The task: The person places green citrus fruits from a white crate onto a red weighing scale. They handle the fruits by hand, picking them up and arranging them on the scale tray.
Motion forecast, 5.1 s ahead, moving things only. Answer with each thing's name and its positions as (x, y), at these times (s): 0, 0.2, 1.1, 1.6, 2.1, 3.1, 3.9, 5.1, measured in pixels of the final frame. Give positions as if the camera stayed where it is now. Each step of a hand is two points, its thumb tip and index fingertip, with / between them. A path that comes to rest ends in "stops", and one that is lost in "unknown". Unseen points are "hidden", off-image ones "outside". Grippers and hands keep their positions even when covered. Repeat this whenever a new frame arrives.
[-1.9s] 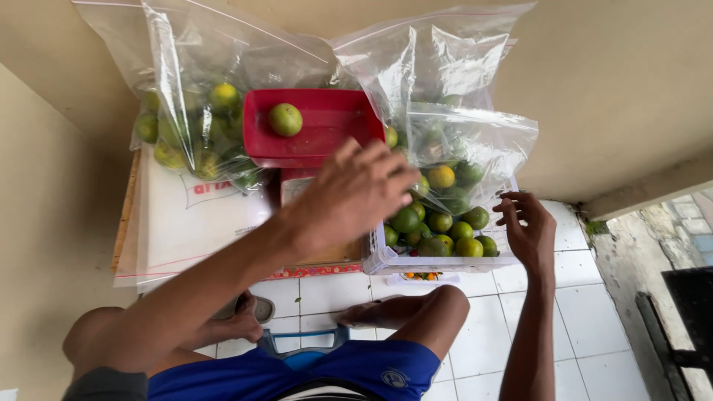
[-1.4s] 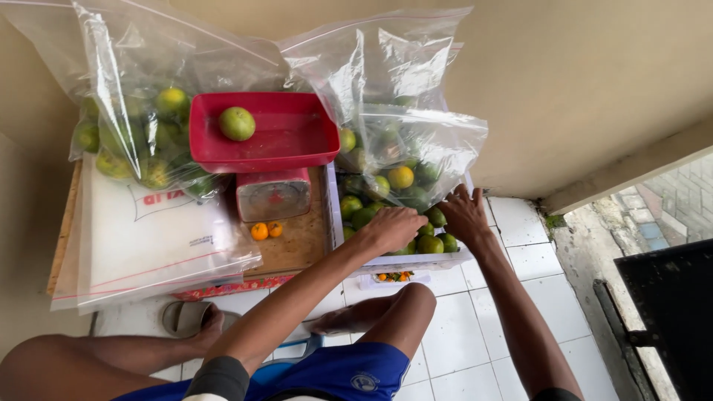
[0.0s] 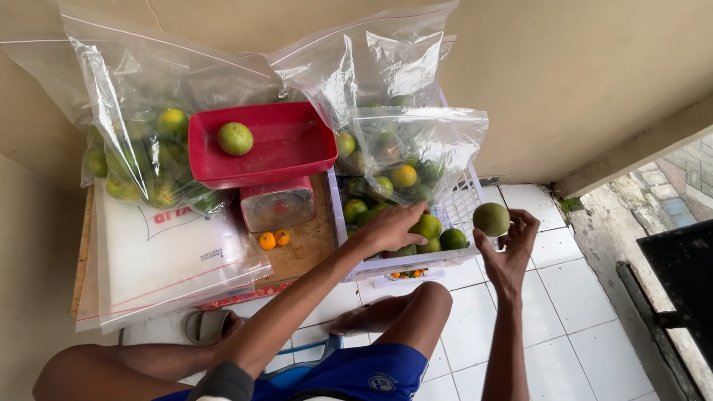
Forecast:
dull green citrus fruit: (491, 219) (474, 219) (438, 216) (432, 219) (429, 213) stops
bright yellow-green citrus fruit: (426, 227) (408, 217) (387, 200) (380, 204) (384, 203) (384, 206) (381, 197) (390, 204)
left hand: (425, 244)/(425, 211) (415, 238)/(419, 187) (396, 221)/(376, 188) (377, 202)/(385, 204) (394, 223)/(377, 186) (392, 227)/(380, 180) (380, 207)/(378, 181) (398, 216)/(389, 186)
right hand: (473, 230)/(515, 210) (486, 223)/(486, 196) (416, 224)/(448, 197) (453, 211)/(434, 205) (411, 226)/(442, 198) (412, 225)/(439, 194) (410, 225)/(446, 202) (417, 219)/(452, 207)

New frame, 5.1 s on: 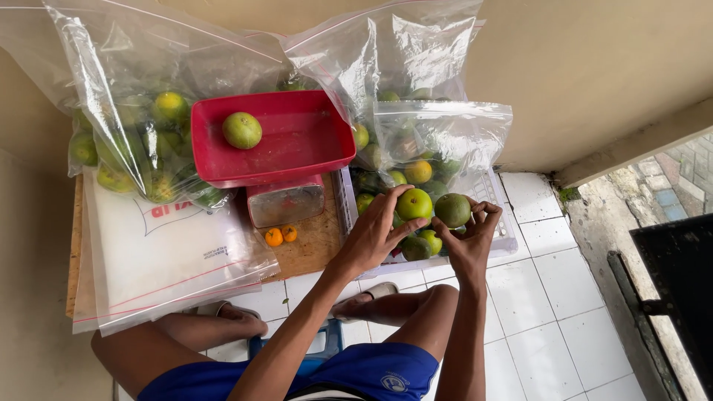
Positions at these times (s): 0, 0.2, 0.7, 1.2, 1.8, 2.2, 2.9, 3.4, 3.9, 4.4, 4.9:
dull green citrus fruit: (452, 209) (462, 212) (468, 216) (468, 217) (474, 221) (484, 219) (472, 205) (344, 142) (278, 127) stops
bright yellow-green citrus fruit: (414, 205) (411, 208) (411, 203) (411, 211) (420, 217) (417, 234) stops
left hand: (423, 219)/(412, 183) (421, 223)/(412, 184) (420, 218)/(411, 178) (423, 225)/(411, 187) (428, 228)/(425, 197) (430, 232)/(420, 212) (358, 254)/(361, 224) (121, 307)/(133, 285) (135, 338)/(149, 311) (159, 340)/(173, 310) (215, 313)/(216, 282)
right hand: (438, 218)/(475, 206) (447, 215)/(476, 191) (485, 214)/(480, 196) (483, 214)/(483, 202) (500, 218)/(487, 208) (519, 222)/(498, 210) (459, 215)/(490, 195) (339, 157)/(356, 131) (293, 150)/(268, 108) (288, 146)/(269, 103) (338, 139)/(337, 106)

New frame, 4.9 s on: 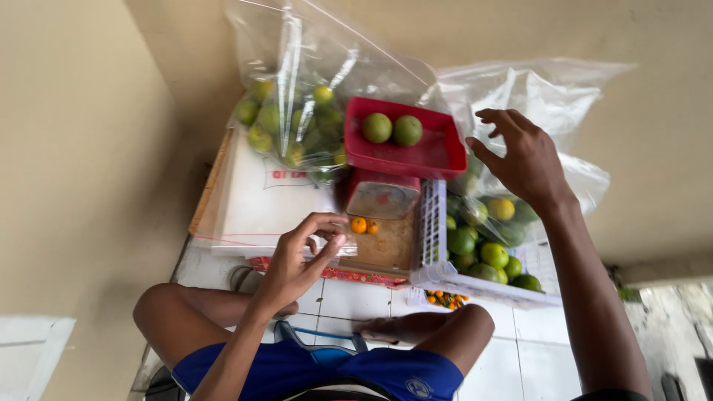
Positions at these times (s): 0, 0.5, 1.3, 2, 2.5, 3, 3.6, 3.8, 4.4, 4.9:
dark green citrus fruit: (526, 283) (526, 283) (521, 279) (537, 258) (543, 251) (563, 252) (548, 236) (541, 235) (545, 242) (534, 245)
mottled green citrus fruit: (461, 242) hidden hidden hidden (455, 251) (491, 238) (493, 214) (503, 212) (494, 212) (496, 212)
left hand: (344, 242)/(348, 220) (479, 262)/(487, 255) (473, 244)/(470, 245) (464, 244)/(465, 235) (452, 260)/(467, 240) (486, 254)/(500, 228) (490, 206)/(497, 210) (508, 215)/(508, 196) (507, 216)/(507, 198) (508, 215)/(505, 203)
right hand: (469, 144)/(476, 119) (532, 283)/(529, 270) (523, 288)/(527, 280) (521, 262)/(537, 256) (551, 245)/(542, 242) (598, 246)/(557, 248) (570, 239)/(543, 235) (532, 238)/(557, 230) (558, 240)/(552, 232) (534, 236)/(529, 232)

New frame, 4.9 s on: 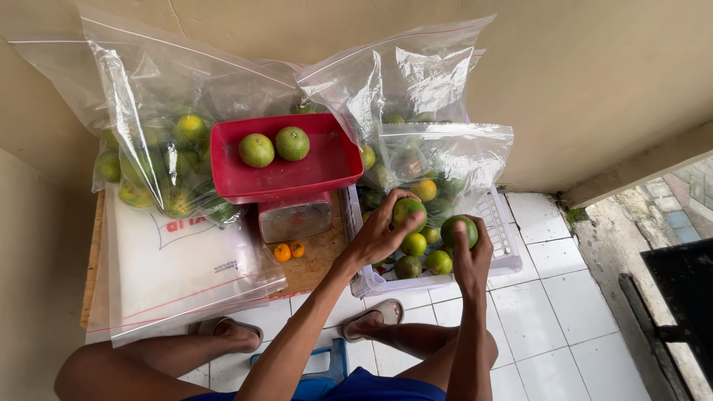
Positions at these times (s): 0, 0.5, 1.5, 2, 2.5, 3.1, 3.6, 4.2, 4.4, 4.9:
left hand: (419, 215)/(418, 198) (400, 203)/(417, 196) (431, 238)/(426, 192) (428, 238)/(420, 186) (427, 228)/(418, 192) (425, 231)/(412, 197) (410, 211)/(415, 194) (415, 228)/(410, 192) (416, 218)/(413, 200) (429, 241)/(422, 197)
right hand: (456, 223)/(454, 218) (477, 219)/(458, 207) (499, 230)/(471, 216) (442, 237)/(485, 212) (447, 235)/(475, 210) (453, 237)/(471, 218) (462, 235)/(465, 219) (438, 239)/(473, 214) (441, 236)/(475, 217) (456, 235)/(477, 208)

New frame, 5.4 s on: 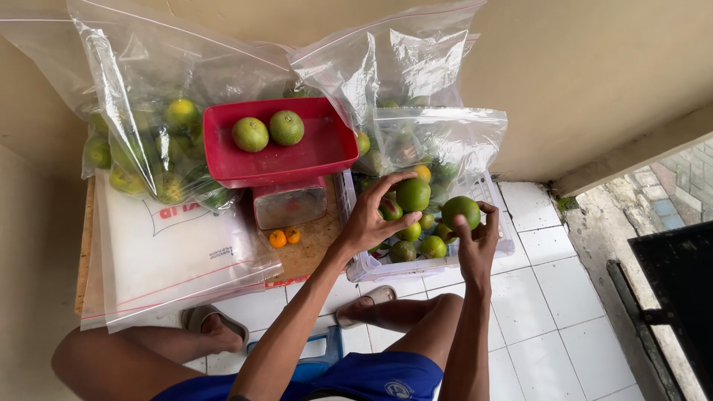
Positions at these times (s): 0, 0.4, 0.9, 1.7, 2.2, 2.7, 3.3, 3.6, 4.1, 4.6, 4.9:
dark green citrus fruit: (460, 214) (459, 210) (458, 215) (457, 209) (459, 207) (458, 214) (463, 211) (472, 217) (465, 212) (449, 230) (437, 223)
left hand: (421, 218)/(416, 170) (420, 220)/(414, 173) (404, 191)/(410, 180) (423, 209)/(419, 175) (421, 221)/(406, 169) (425, 221)/(420, 180) (422, 212)/(419, 178) (393, 186)/(403, 183) (418, 209)/(395, 165) (396, 190)/(404, 186) (402, 195)/(401, 176)
right hand: (458, 215)/(470, 202) (451, 215)/(478, 200) (483, 203)/(455, 201) (473, 207)/(464, 195) (440, 211)/(481, 200) (463, 214)/(465, 203) (478, 208)/(458, 203) (507, 210)/(465, 213) (475, 207)/(476, 194) (435, 235)/(446, 220) (434, 232)/(452, 221)

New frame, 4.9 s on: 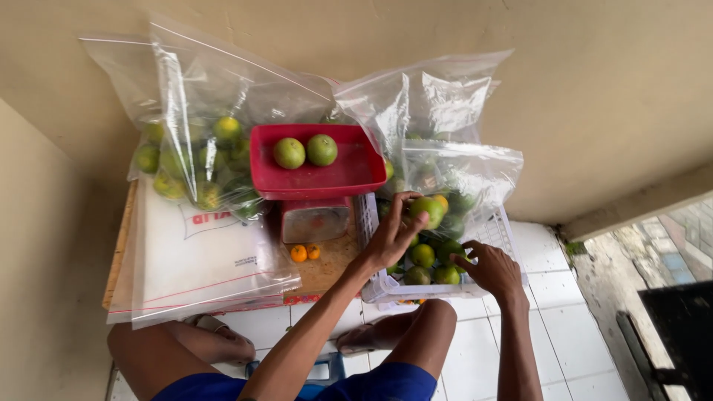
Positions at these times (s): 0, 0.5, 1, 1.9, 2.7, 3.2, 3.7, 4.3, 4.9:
dark green citrus fruit: (451, 252) (451, 252) (451, 252) (451, 252) (451, 252) (451, 252) (472, 247) stops
mottled green citrus fruit: (427, 213) (435, 227) (362, 176) (354, 146) stops
left hand: (424, 218)/(422, 202) (439, 245)/(429, 195) (321, 231)/(293, 175) (206, 258)/(173, 224) (367, 266)/(376, 253) (406, 245)/(409, 226) (402, 252)/(401, 234) (407, 249)/(415, 242) (422, 266)/(428, 261)
right hand: (448, 259)/(465, 250) (451, 229)/(450, 216) (364, 194)/(379, 161) (367, 157)/(357, 139) (484, 222)/(481, 224) (447, 261)/(470, 250) (458, 252)/(485, 251) (465, 262)/(483, 240) (467, 236)/(484, 249)

